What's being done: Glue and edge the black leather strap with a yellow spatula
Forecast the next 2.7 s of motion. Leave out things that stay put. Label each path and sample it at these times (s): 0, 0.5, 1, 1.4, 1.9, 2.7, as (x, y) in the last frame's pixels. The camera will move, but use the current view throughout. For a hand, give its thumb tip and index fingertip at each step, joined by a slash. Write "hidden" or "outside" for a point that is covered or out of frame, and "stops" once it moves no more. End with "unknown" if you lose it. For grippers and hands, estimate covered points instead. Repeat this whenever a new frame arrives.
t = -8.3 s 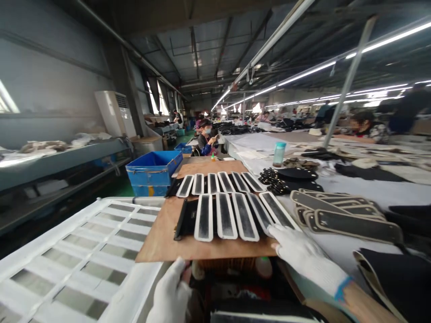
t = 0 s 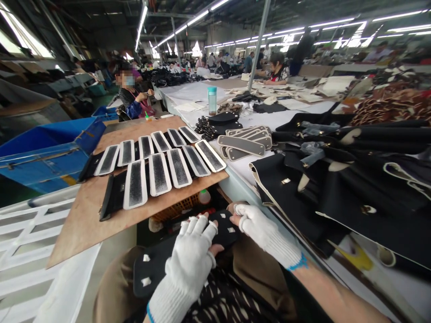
left hand: (214, 246)/(215, 225) (216, 242)/(220, 226) (217, 243)/(223, 227) (221, 244)/(224, 227) (223, 246)/(220, 225) (132, 265)/(130, 281)
right hand: (234, 218)/(235, 219) (236, 221)/(244, 227) (235, 209)/(241, 216) (223, 204)/(220, 212) stops

